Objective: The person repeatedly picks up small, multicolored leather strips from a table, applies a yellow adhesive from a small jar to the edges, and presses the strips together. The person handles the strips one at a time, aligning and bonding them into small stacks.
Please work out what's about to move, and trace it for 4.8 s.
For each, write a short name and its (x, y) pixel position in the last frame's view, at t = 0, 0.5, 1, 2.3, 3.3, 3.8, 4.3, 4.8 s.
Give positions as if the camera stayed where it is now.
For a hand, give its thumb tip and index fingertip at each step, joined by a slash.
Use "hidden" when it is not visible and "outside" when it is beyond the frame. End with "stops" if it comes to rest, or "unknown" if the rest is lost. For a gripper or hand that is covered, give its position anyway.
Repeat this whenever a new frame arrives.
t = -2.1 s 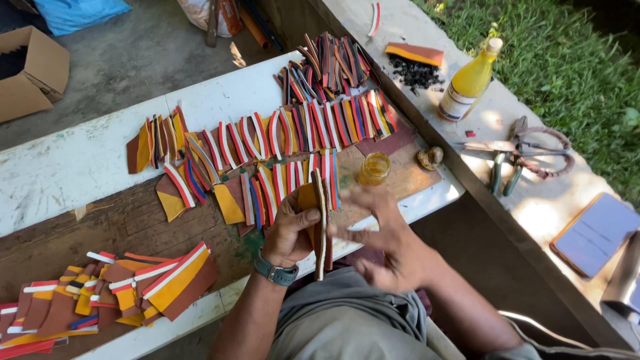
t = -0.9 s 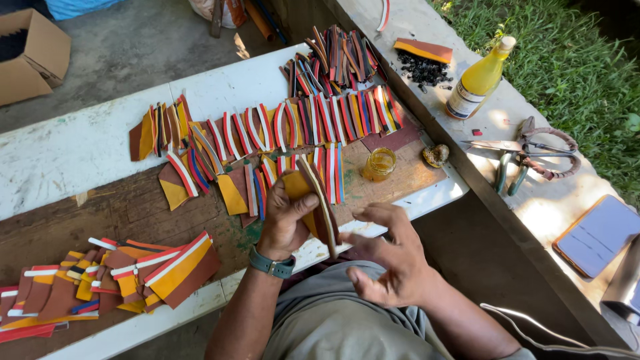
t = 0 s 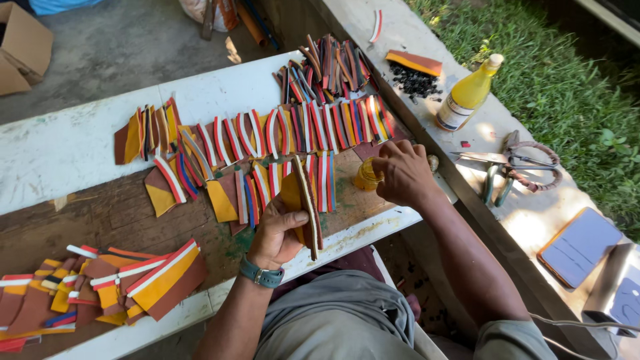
left hand: (301, 215)/(304, 195) (314, 221)/(313, 202) (310, 225)/(312, 207) (301, 205)/(298, 189) (308, 199)/(300, 180) (311, 199)/(307, 183) (309, 201)/(307, 185) (309, 207)/(313, 192)
right hand: (385, 185)/(379, 177) (359, 257)/(335, 215) (348, 273)/(327, 234) (390, 201)/(382, 174) (327, 224)/(341, 181) (329, 225)/(343, 179) (331, 236)/(346, 186) (335, 270)/(327, 228)

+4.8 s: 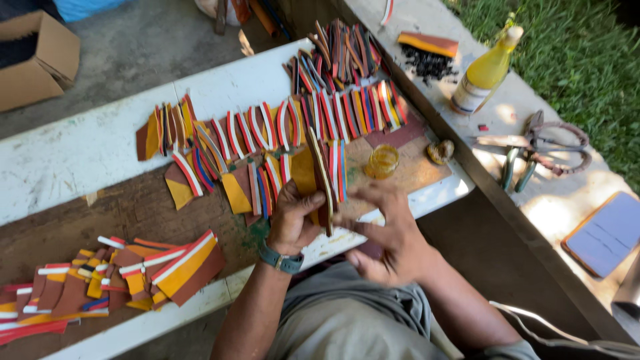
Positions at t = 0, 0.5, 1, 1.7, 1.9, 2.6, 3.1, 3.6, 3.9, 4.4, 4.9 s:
left hand: (320, 196)/(324, 181) (319, 210)/(323, 191) (314, 204)/(316, 185) (309, 201)/(310, 183) (315, 197)/(316, 178) (317, 197)/(316, 176) (323, 209)/(331, 190) (329, 215)/(333, 197) (327, 210)/(330, 192) (305, 200)/(305, 180) (321, 201)/(326, 181)
right hand: (345, 257)/(337, 215) (348, 251)/(332, 208) (355, 231)/(351, 197) (395, 188)/(383, 161) (404, 199)/(395, 171) (358, 281)/(343, 244) (354, 254)/(344, 220) (362, 254)/(347, 211) (358, 263)/(347, 223) (401, 186)/(399, 166) (393, 176)/(391, 164)

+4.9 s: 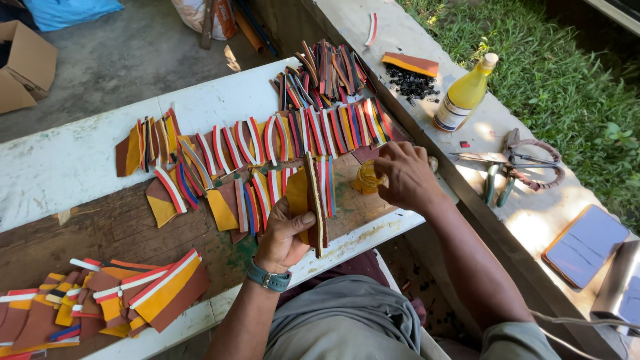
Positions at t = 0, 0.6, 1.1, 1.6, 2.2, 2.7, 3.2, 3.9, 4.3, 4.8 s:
left hand: (308, 215)/(312, 195) (311, 212)/(313, 193) (304, 213)/(308, 196) (318, 229)/(322, 205) (321, 245)/(328, 210) (316, 237)/(320, 209) (321, 238)/(326, 207) (306, 226)/(306, 203) (308, 246)/(316, 210) (220, 230)/(212, 201)
right hand: (378, 187)/(376, 175) (356, 263)/(332, 225) (350, 280)/(329, 244) (353, 261)/(337, 225) (359, 249)/(338, 211) (356, 256)/(332, 221) (356, 233)/(335, 199) (348, 291)/(326, 259) (347, 237)/(330, 205) (349, 231)/(345, 199)

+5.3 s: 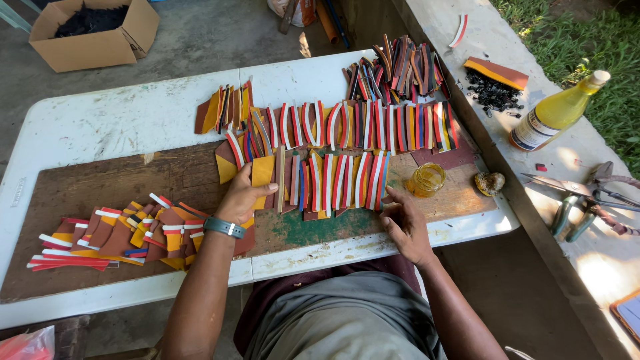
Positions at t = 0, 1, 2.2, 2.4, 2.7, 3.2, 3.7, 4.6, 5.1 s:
left hand: (275, 187)/(266, 163) (221, 126)/(204, 114) (339, 183)/(342, 165) (354, 187)/(341, 162) (357, 186)/(348, 167) (368, 193)/(364, 175) (364, 186)/(364, 177) (371, 191)/(370, 183) (354, 201)/(353, 196)
right hand: (385, 221)/(389, 191) (383, 222)/(383, 197) (360, 198)/(387, 152) (367, 200)/(390, 159) (377, 203)/(411, 171) (386, 204)/(416, 175) (386, 210)/(421, 178) (389, 208)/(416, 174) (422, 206)/(435, 170)

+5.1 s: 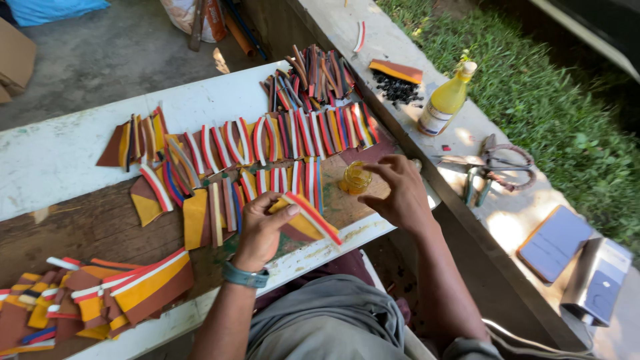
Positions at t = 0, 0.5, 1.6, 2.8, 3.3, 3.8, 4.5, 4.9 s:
left hand: (295, 209)/(294, 205) (295, 209)/(295, 198) (304, 200)/(300, 188) (298, 225)/(290, 206) (302, 227)/(289, 207) (301, 214)/(292, 181) (290, 210)/(286, 192) (291, 214)/(288, 194)
right hand: (360, 201)/(364, 165) (367, 196)/(356, 175) (318, 216)/(331, 177) (334, 268)/(322, 227) (332, 262)/(322, 216) (331, 226)/(349, 178) (367, 195)/(363, 167) (364, 199)/(358, 178)

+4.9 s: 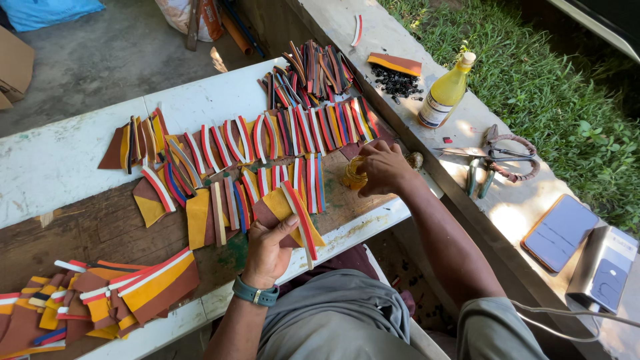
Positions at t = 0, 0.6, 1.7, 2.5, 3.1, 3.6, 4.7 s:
left hand: (292, 217)/(287, 196) (292, 207)/(288, 190) (292, 217)/(294, 199) (297, 240)/(300, 215) (291, 242)/(295, 217) (288, 228)/(287, 208) (285, 218)/(284, 200)
right hand: (365, 200)/(358, 178) (371, 203)/(371, 174) (341, 252)/(333, 214) (335, 240)/(316, 198) (336, 251)/(320, 203) (332, 290)/(311, 257) (375, 184)/(369, 176)

